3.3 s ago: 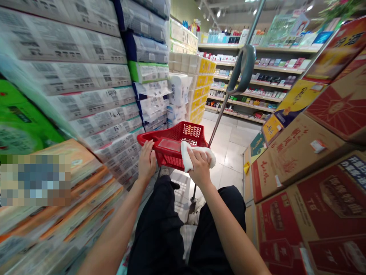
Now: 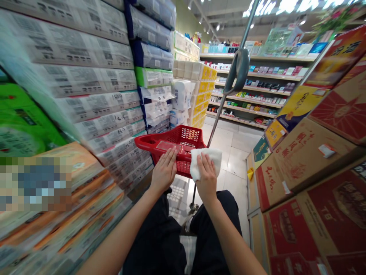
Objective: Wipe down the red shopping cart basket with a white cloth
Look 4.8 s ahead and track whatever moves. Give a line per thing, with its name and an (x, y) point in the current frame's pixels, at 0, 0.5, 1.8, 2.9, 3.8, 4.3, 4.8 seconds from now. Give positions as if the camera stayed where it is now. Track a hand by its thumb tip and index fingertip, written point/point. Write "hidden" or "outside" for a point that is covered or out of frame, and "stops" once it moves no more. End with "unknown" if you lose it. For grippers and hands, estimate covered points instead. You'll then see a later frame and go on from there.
white cloth: (206, 162) (206, 162) hidden hidden (205, 165) (200, 162) (195, 160)

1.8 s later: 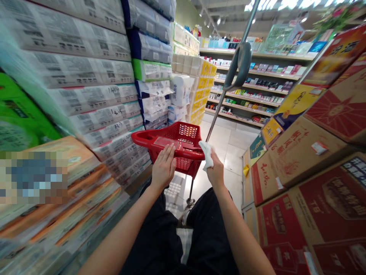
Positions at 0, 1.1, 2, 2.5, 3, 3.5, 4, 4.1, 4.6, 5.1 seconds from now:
white cloth: hidden hidden (203, 161) (198, 158) (193, 156) (206, 161) (205, 160) (200, 162) (198, 163) (205, 156)

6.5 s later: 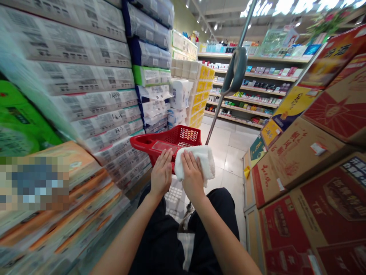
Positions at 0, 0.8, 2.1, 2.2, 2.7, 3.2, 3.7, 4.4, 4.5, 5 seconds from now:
white cloth: (196, 161) (206, 159) (205, 160) (200, 163) (201, 162) (206, 158) (193, 161) (205, 154) (205, 153) (209, 158)
red shopping cart with metal pole: (174, 146) (176, 149) (177, 148) (177, 147) (176, 148) (177, 149) (175, 145) (176, 149) (178, 149) (184, 154)
right hand: (186, 170)/(182, 153) (206, 166)/(207, 151) (201, 172)/(199, 152) (194, 173)/(190, 154) (195, 173)/(188, 155) (206, 169)/(212, 151) (178, 169)/(175, 154) (204, 155)/(197, 152) (204, 155)/(197, 152) (210, 160)/(203, 156)

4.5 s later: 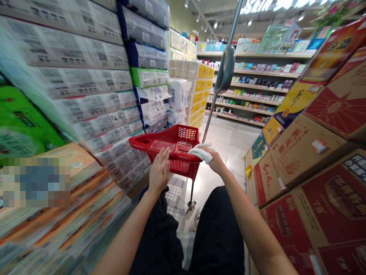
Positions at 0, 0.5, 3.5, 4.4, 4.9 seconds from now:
white cloth: (201, 152) (206, 158) (160, 175) (191, 178) (190, 178)
red shopping cart with metal pole: (174, 148) (180, 154) (203, 167) (202, 173) (200, 172)
left hand: (168, 162)/(171, 149) (172, 165)/(174, 152) (155, 135)/(156, 133) (160, 179)/(157, 165) (152, 162)/(171, 166)
right hand: (200, 154)/(193, 151) (207, 159)/(200, 155) (161, 183)/(153, 170) (192, 189)/(186, 174) (191, 187)/(186, 174)

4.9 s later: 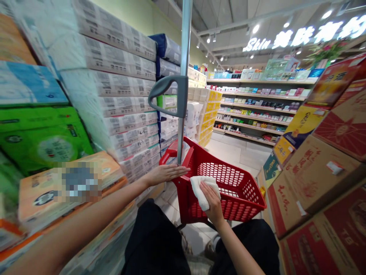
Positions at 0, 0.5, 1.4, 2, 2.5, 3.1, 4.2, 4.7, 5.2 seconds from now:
white cloth: (204, 190) (211, 159) (191, 125) (180, 161) (181, 165) (182, 166) (179, 161) (179, 170) (179, 148)
red shopping cart with metal pole: (214, 184) (212, 186) (206, 187) stops
left hand: (170, 172)/(186, 176) (171, 171)/(187, 174) (175, 159)/(189, 148) (172, 123)/(193, 123) (177, 118)/(198, 118) stops
right hand: (204, 199)/(200, 185) (212, 159)/(209, 149) (186, 147)/(176, 144) (183, 165)/(170, 163) (182, 171)/(172, 167) (183, 170)/(173, 169) (182, 159)/(171, 155) (181, 171)/(170, 166) (182, 150)/(170, 143)

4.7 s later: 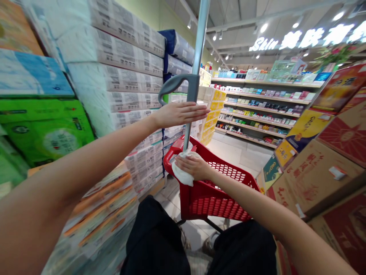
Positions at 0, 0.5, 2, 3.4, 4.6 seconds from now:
white cloth: (184, 168) (186, 147) (185, 169) (198, 111) (201, 93)
left hand: (186, 116)/(207, 116) (186, 117)/(207, 117) (187, 116)/(208, 118) (170, 98)/(183, 81) (170, 99)/(186, 80)
right hand: (186, 169)/(176, 163) (188, 148)/(177, 141) (185, 171)/(177, 167) (199, 113)/(183, 111) (201, 102)/(187, 93)

